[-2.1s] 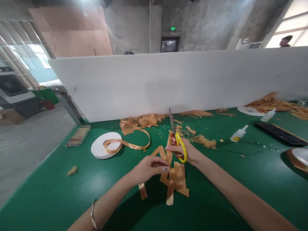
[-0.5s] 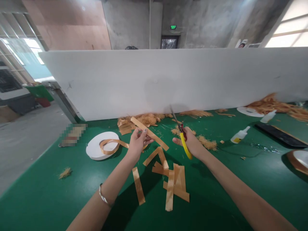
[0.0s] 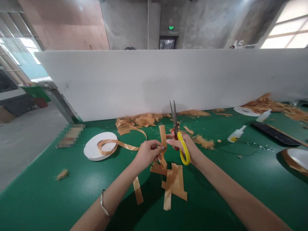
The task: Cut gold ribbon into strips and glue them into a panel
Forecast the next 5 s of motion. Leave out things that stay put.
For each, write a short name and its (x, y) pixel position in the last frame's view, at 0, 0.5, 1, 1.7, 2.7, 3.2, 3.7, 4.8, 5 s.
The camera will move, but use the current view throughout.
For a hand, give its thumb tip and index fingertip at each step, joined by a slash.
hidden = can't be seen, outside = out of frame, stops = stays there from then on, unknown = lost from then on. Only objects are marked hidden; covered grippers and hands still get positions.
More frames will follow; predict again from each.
yellow and red handled scissors: (178, 132) (179, 135) (176, 136) (174, 139) (180, 139) (179, 143) stops
gold ribbon strip: (163, 141) (161, 142) (153, 142) (160, 144) (152, 143) (151, 145) (150, 144) stops
left hand: (168, 147)/(164, 150) (157, 138)/(158, 137) (149, 133)/(144, 128) (164, 142)/(158, 141) (155, 140)/(156, 143) (155, 143)/(153, 148) (154, 141)/(151, 148) stops
right hand: (165, 141)/(173, 138) (165, 142)/(171, 140) (164, 144)/(170, 142) (162, 145)/(168, 144) (178, 142)/(181, 139) (175, 146)/(176, 142) (174, 147)/(175, 141) (175, 147)/(180, 146) (175, 147)/(181, 146)

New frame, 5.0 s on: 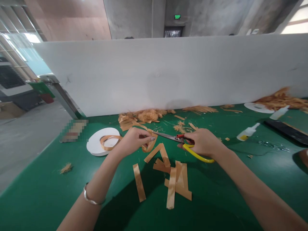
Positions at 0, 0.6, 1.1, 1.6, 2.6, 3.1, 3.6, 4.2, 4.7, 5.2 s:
yellow and red handled scissors: (182, 142) (188, 127) (182, 131) (181, 131) (179, 136) (179, 135) (189, 126) (196, 120) (195, 121) (198, 119)
gold ribbon strip: (151, 141) (150, 141) (164, 151) (166, 150) (166, 151) (167, 150) (173, 144) (179, 143) (177, 142) (176, 141)
left hand: (155, 138)/(152, 144) (155, 138)/(152, 144) (168, 147)/(169, 152) (171, 147)/(165, 142) (172, 147)/(164, 141) (171, 145)/(164, 142) (175, 149)/(164, 146) (178, 152)/(173, 151) (182, 153)/(167, 142) (182, 150)/(170, 155)
right hand: (179, 144)/(185, 143) (178, 134)/(188, 138) (166, 142)/(178, 140) (168, 142)/(179, 139) (166, 143)/(177, 140) (167, 145)/(177, 140) (173, 135)/(185, 133) (180, 130)/(191, 129) (179, 131)/(191, 131) (180, 130)/(193, 128)

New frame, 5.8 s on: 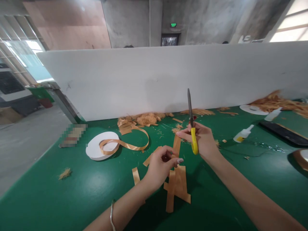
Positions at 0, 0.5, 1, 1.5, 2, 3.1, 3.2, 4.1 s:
yellow and red handled scissors: (192, 124) (193, 123) (191, 124) (183, 130) (174, 142) (183, 131) (182, 132) (190, 126)
gold ribbon strip: (177, 146) (177, 146) (177, 147) (148, 126) (136, 125) (163, 137) (166, 139) (173, 145)
left hand: (183, 159)/(176, 158) (182, 156)/(178, 148) (182, 158)/(179, 162) (156, 136)/(154, 139) (148, 132)/(145, 136) (171, 147)/(166, 150) (174, 150)/(168, 153) (174, 157)/(171, 160)
right hand: (176, 134)/(188, 131) (177, 133)/(189, 131) (176, 135)/(187, 132) (175, 134)/(183, 134) (169, 144)/(177, 145) (169, 140)/(178, 139) (168, 142)/(177, 139) (174, 133)/(184, 132)

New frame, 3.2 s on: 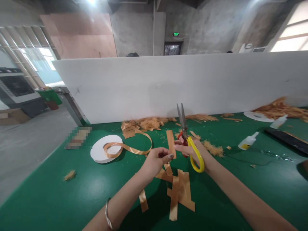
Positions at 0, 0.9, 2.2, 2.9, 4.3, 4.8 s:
yellow and red handled scissors: (186, 137) (194, 131) (193, 132) (192, 132) (185, 138) (186, 137)
gold ribbon strip: (171, 144) (178, 150) (179, 151) (177, 151) (170, 161) (170, 160)
left hand: (179, 154)/(172, 158) (178, 162)/(175, 165) (177, 162)/(178, 149) (171, 162)/(179, 153) (173, 150)/(169, 153) (172, 150)/(167, 152)
right hand: (173, 146)/(181, 143) (179, 138)/(188, 137) (180, 138)/(188, 138) (179, 137)/(185, 138) (175, 147)/(178, 145) (174, 146)/(179, 144)

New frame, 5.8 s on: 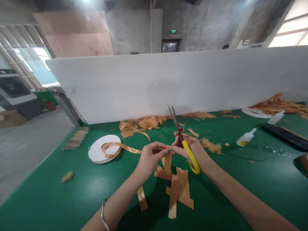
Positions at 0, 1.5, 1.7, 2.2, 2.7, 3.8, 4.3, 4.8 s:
yellow and red handled scissors: (182, 139) (176, 144) (177, 142) (177, 142) (176, 146) (176, 149) (175, 149) (178, 140)
gold ribbon strip: (168, 158) (160, 144) (156, 141) (140, 128) (141, 128) (135, 127) (133, 127) (155, 145)
left hand: (172, 150)/(168, 150) (152, 138)/(154, 135) (149, 134)/(147, 131) (129, 124)/(117, 124) (128, 123)/(114, 124) (125, 122)/(112, 123) (123, 121)/(108, 122) (150, 136)/(141, 134)
right hand: (171, 149)/(174, 144) (164, 151)/(171, 150) (167, 148)/(173, 147) (173, 144)/(180, 145) (175, 148)/(181, 149) (177, 152)/(183, 154) (178, 152)/(183, 154) (166, 153)/(178, 152)

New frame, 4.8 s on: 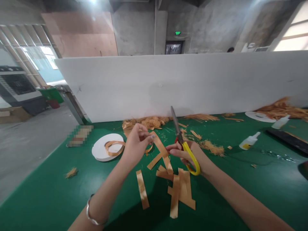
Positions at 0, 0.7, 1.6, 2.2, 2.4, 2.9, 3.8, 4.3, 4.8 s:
yellow and red handled scissors: (182, 141) (186, 138) (189, 155) (178, 164) stops
gold ribbon strip: (159, 144) (167, 138) (149, 129) (151, 131) (152, 131) (152, 132) (155, 134) stops
left hand: (154, 135)/(145, 133) (176, 151)/(177, 148) (154, 138)/(153, 132) (158, 140)/(156, 132) (159, 140)/(156, 132) (159, 141)/(156, 131) (162, 145)/(159, 133) (163, 146)/(157, 130) (163, 145)/(157, 131)
right hand: (170, 152)/(181, 152) (171, 149)/(181, 148) (185, 162)/(194, 172) (174, 164)/(189, 182) (173, 163)/(188, 180) (171, 165)/(187, 180) (170, 163)/(185, 178) (171, 160)/(188, 178) (171, 162)/(190, 175)

